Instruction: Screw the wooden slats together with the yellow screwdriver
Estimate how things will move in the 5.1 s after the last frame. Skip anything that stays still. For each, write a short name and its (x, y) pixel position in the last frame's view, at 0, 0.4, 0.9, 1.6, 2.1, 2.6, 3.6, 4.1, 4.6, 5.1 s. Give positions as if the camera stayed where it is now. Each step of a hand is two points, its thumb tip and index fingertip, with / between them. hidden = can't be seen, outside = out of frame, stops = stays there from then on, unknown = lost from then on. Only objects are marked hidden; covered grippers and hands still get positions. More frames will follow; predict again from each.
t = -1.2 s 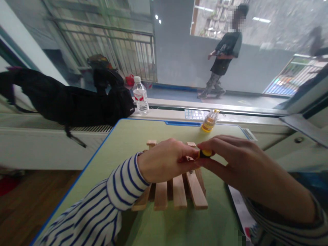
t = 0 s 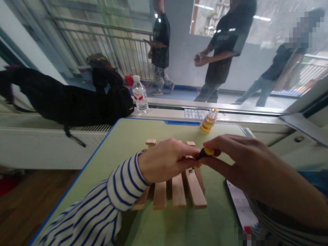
left hand: (201, 165)/(206, 167) (205, 167)/(206, 164) (203, 165)/(204, 167) (206, 164)/(201, 162) (203, 163)/(198, 167) (204, 165)/(201, 162) (202, 164)/(200, 164) (201, 165)/(196, 165) (198, 163)/(197, 166) (204, 165)/(198, 163)
right hand: (204, 162)/(207, 157) (203, 165)/(202, 152) (203, 163)/(203, 159) (201, 164)/(196, 150) (201, 160)/(207, 160) (203, 156)/(204, 152) (202, 158)/(202, 153) (205, 161)/(198, 157) (201, 159)/(200, 152) (204, 162)/(196, 145)

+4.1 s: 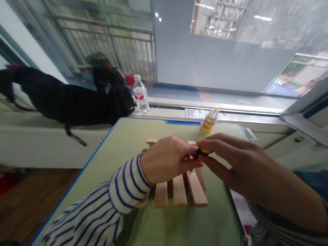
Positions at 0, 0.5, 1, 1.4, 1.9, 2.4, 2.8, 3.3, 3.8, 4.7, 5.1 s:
left hand: (202, 164)/(197, 163) (199, 162)/(198, 165) (205, 163)/(198, 162) (201, 162)/(199, 165) (205, 167)/(201, 162) (202, 165)/(198, 165) (203, 163)/(201, 166) (204, 163)/(199, 162) (202, 165)/(201, 170) stops
right hand: (206, 160)/(199, 156) (202, 158)/(201, 151) (205, 161)/(197, 144) (203, 159)/(201, 155) (205, 158)/(206, 154) (207, 162)/(206, 161) (205, 159)/(204, 156) (206, 162)/(197, 148) (204, 167)/(206, 161) (208, 164)/(205, 161) (205, 163)/(207, 162)

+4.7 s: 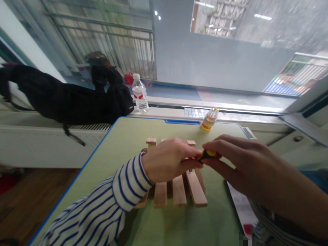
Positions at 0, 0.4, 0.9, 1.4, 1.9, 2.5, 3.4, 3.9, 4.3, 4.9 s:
right hand: (208, 164)/(205, 161) (204, 163)/(207, 162) (207, 164)/(201, 159) (204, 162)/(205, 160) (205, 162)/(201, 155) (204, 162)/(205, 163) (205, 165)/(201, 164) (206, 163)/(204, 163) (203, 164)/(199, 161) (205, 162)/(204, 159)

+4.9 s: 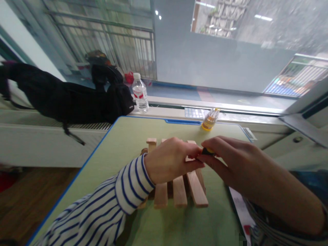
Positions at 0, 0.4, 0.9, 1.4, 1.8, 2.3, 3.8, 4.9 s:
right hand: (206, 162)/(205, 159) (203, 162)/(203, 159) (205, 165)/(200, 154) (208, 161)/(205, 159) (202, 159)/(200, 153) (209, 162)/(205, 162) (201, 160)/(204, 159) (205, 159)/(200, 153)

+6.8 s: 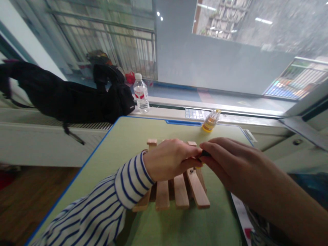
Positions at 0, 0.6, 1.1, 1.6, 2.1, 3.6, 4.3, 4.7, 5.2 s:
left hand: (202, 163)/(198, 166) (204, 166)/(201, 161) (200, 163)/(200, 163) (204, 170)/(202, 163) (202, 167)/(196, 164) (199, 166)/(198, 166) (202, 169)/(201, 164) (201, 168)/(203, 167) (205, 170)/(207, 163)
right hand: (210, 163)/(202, 161) (208, 161)/(201, 151) (214, 161)/(206, 159) (214, 161)/(208, 163) (208, 167)/(199, 161) (206, 160)/(204, 160) (215, 165)/(200, 155) (219, 167)/(210, 166) (213, 163)/(212, 165)

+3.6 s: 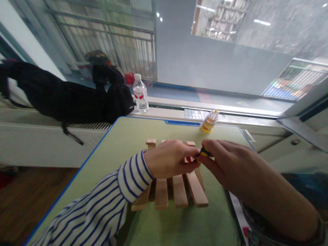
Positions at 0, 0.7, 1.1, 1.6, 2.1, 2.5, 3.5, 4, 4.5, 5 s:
left hand: (198, 165)/(197, 166) (200, 168)/(199, 164) (199, 167)/(202, 167) (203, 169)/(205, 162) (200, 165)/(200, 161) (199, 164)/(204, 162) (187, 148)/(191, 138) (202, 168)/(200, 166) (204, 169)/(205, 166) (204, 168)/(202, 166)
right hand: (205, 159)/(203, 159) (213, 165)/(198, 154) (217, 166)/(208, 166) (211, 163)/(210, 165) (210, 160)/(204, 159) (208, 160)/(205, 159) (207, 163)/(200, 155) (204, 164)/(198, 155) (222, 160)/(206, 149) (209, 162)/(204, 154)

